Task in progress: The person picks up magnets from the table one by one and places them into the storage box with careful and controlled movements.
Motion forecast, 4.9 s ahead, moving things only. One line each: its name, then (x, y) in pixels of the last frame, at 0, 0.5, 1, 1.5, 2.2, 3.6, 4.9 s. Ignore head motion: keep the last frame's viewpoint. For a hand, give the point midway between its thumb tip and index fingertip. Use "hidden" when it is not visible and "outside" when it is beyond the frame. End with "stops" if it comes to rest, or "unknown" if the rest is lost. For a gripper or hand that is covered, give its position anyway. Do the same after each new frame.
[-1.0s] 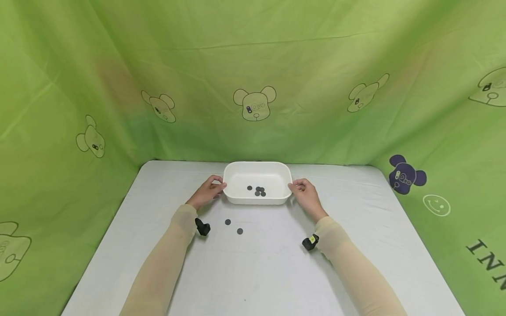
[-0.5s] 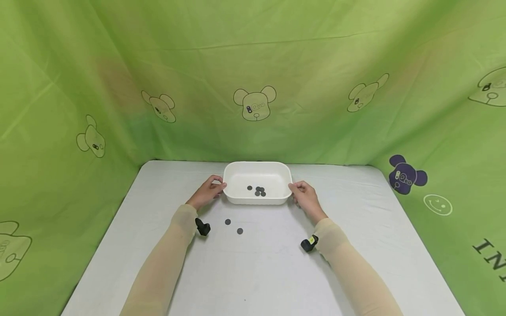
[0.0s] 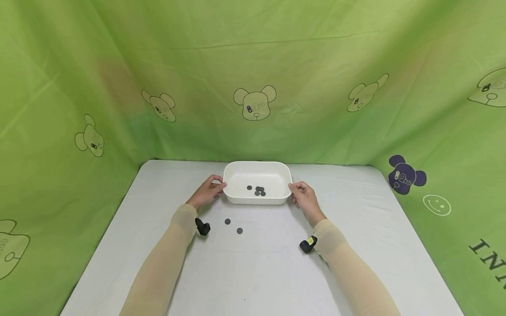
left hand: (238, 183) (238, 183) (238, 183) (237, 182) (238, 190) (254, 229) (253, 230)

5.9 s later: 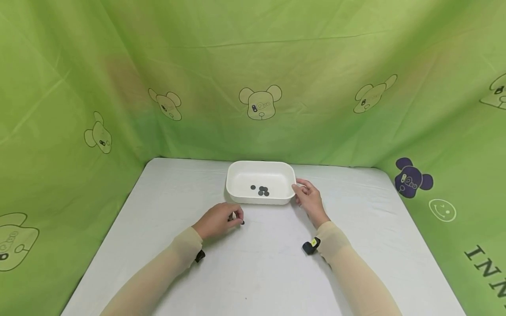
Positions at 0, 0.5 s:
small dark round magnet: (243, 223) (241, 199)
left hand: (254, 220) (253, 200)

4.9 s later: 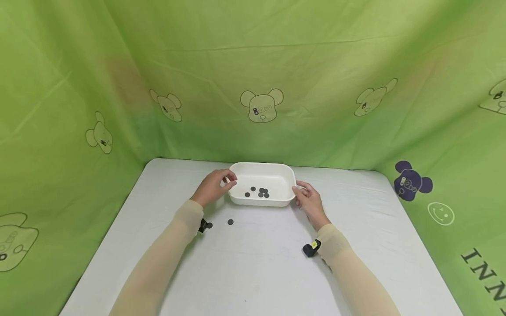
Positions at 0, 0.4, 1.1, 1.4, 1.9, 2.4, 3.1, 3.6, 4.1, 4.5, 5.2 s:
small dark round magnet: (230, 222) (230, 222) (230, 222) (230, 222) (230, 222) (231, 221) (230, 221) (230, 223) (231, 223) (232, 221) (233, 210)
left hand: (249, 182) (241, 190) (239, 211) (241, 217) (244, 223) (245, 223) (244, 223) (244, 222) (244, 223) (245, 220) (246, 209)

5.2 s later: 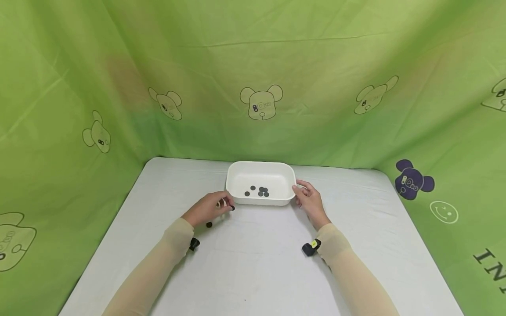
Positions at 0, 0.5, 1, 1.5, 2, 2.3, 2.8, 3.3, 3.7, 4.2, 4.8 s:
small dark round magnet: (232, 208) (237, 200) (241, 190) (245, 183) (248, 180) (250, 180) (253, 179) (253, 180) (252, 181) stops
left hand: (246, 208) (249, 199) (254, 190) (258, 183) (261, 180) stops

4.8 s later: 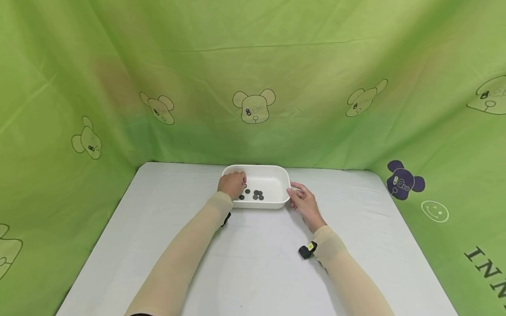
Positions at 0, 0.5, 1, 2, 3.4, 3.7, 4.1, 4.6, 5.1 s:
left hand: (258, 184) (260, 179) (251, 177) (224, 207) (217, 230) (217, 230) (216, 230) (216, 230) (220, 225)

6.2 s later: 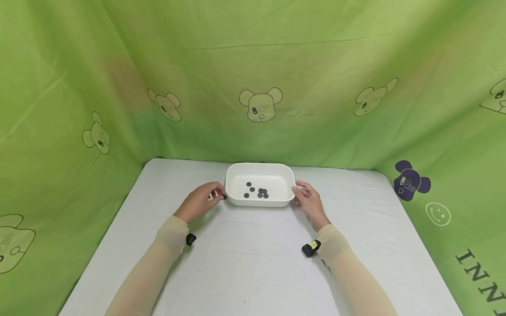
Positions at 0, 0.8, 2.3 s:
small dark round magnet: (225, 197) (238, 185) (243, 189)
left hand: (237, 196) (250, 184) (256, 187)

